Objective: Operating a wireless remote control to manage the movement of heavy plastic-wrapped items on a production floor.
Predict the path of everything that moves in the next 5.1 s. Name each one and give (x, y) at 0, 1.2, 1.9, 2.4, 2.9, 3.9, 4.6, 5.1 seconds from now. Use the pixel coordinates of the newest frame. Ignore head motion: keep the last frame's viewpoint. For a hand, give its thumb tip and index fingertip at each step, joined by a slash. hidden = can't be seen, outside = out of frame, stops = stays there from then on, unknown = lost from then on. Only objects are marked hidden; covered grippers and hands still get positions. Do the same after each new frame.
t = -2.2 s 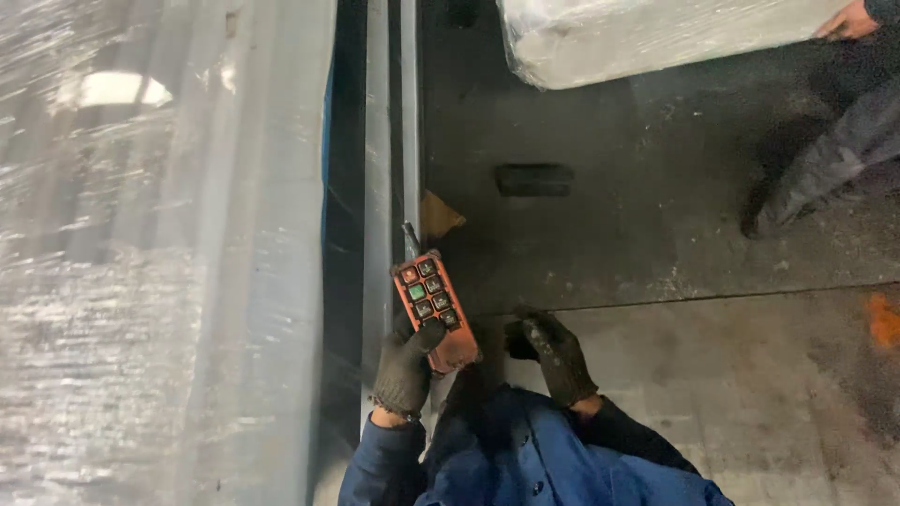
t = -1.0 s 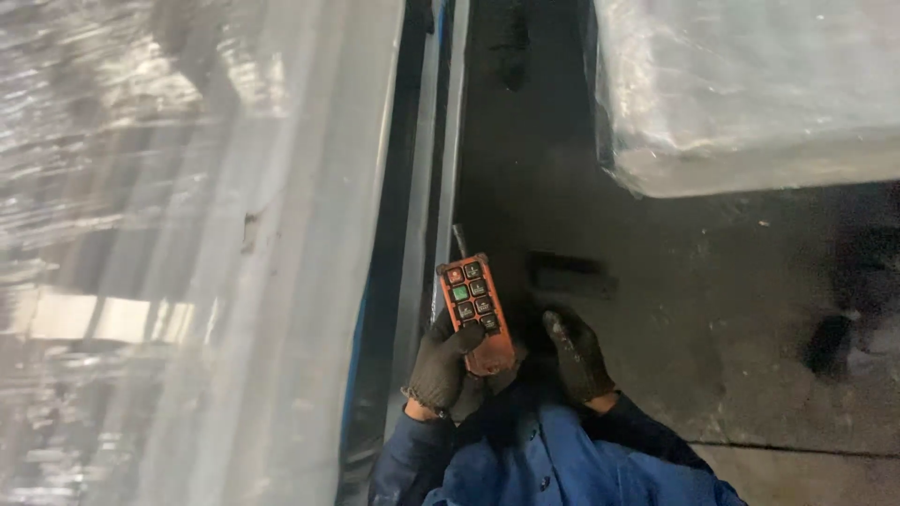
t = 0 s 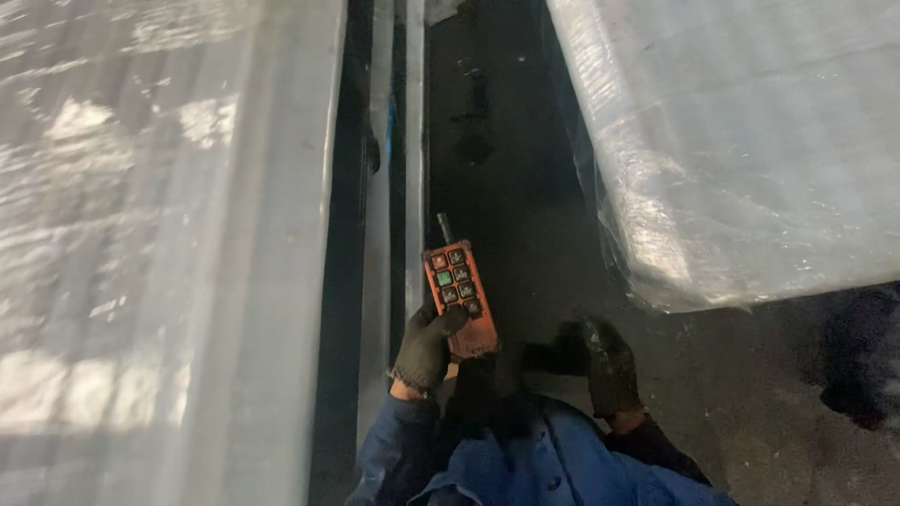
orange wireless remote control: (461, 299) (534, 193) (531, 221) (544, 207) (553, 160) (523, 40) (518, 36) (513, 29)
left hand: (457, 318)/(463, 288) (529, 204)/(536, 184) (526, 234)/(532, 217) (540, 217)/(549, 207) (549, 166)/(557, 164) (520, 45)/(525, 38) (514, 40)/(518, 32) (510, 37)/(516, 27)
right hand: (590, 338)/(582, 323) (641, 299)/(634, 286) (649, 260)/(635, 244) (660, 247)/(648, 236) (670, 215)/(662, 203) (639, 113)/(630, 107) (617, 122)/(614, 102) (615, 79)/(611, 80)

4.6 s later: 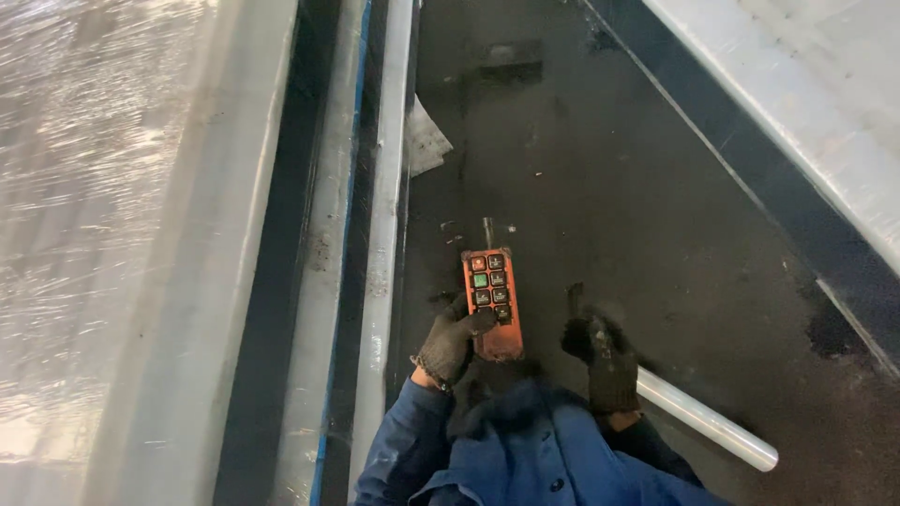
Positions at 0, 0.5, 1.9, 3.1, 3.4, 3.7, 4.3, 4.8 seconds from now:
orange wireless remote control: (492, 304) (487, 299) (495, 293) (506, 324) (511, 328) (510, 317) (500, 321) (506, 313)
left hand: (486, 314)/(493, 292) (482, 314)/(491, 290) (489, 302)/(499, 284) (500, 332)/(510, 314) (505, 334)/(517, 318) (505, 327)/(515, 307) (492, 336)/(504, 312) (501, 320)/(506, 299)
right hand: (598, 348)/(596, 326) (596, 320)/(592, 311) (572, 321)/(567, 300) (584, 319)/(582, 298) (579, 329)/(584, 309) (582, 331)/(579, 313) (566, 323)/(567, 300) (548, 330)/(560, 294)

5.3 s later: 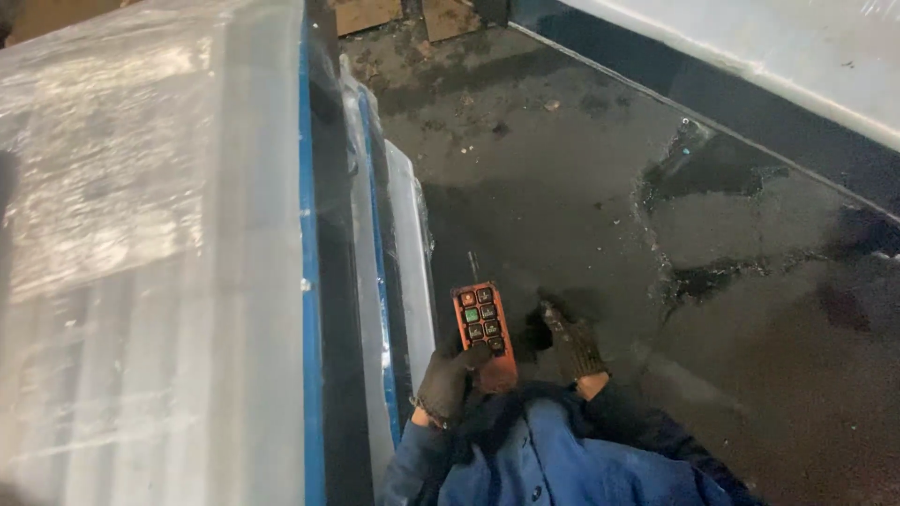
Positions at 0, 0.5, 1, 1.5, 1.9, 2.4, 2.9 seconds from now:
orange wireless remote control: (485, 336) (493, 323) (487, 325) (479, 315) (478, 311) (469, 309) (431, 341)
left hand: (481, 351)/(491, 333) (486, 334)/(490, 312) (482, 331)/(488, 311) (476, 330)/(481, 306) (474, 325)/(479, 304) (464, 321)/(469, 298) (429, 349)/(432, 329)
right hand: (551, 321)/(547, 301) (577, 358)/(568, 342) (588, 351)/(572, 358) (575, 350)/(571, 335) (561, 326)/(553, 309) (565, 312)/(558, 305) (552, 307)/(544, 313)

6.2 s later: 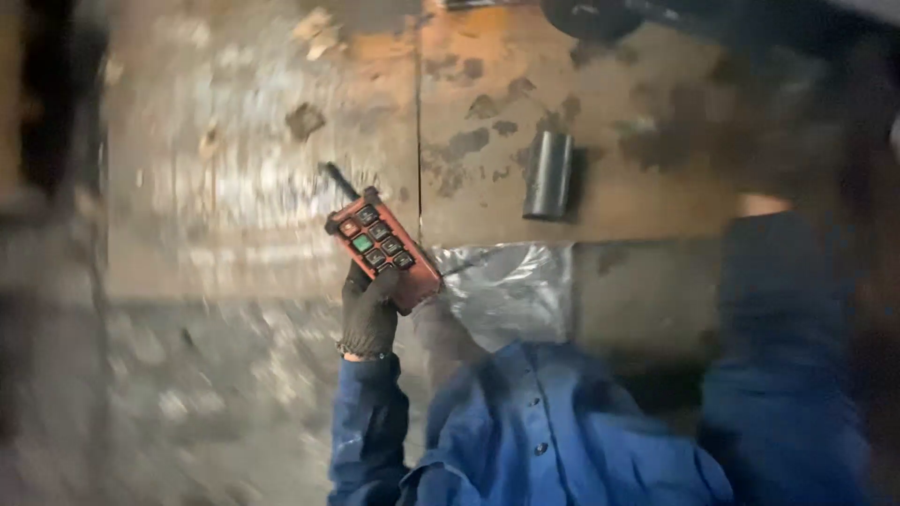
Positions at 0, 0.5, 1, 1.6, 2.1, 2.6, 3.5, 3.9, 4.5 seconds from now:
orange wireless remote control: (385, 252) (432, 285) (497, 332) (642, 259) (649, 247) (621, 237) (644, 228) (630, 215) (643, 146)
large plastic-wrapped panel bundle: outside outside (661, 167) (656, 213) (618, 186) (560, 194) (586, 210) (605, 190) (608, 135)
right hand: (696, 100)/(705, 72) (645, 237)/(608, 228) (705, 365)/(667, 348) (688, 373)/(631, 343) (675, 347)/(642, 323) (657, 329)/(616, 316) (672, 337)/(640, 314) (651, 324)/(628, 305) (671, 261)/(643, 245)

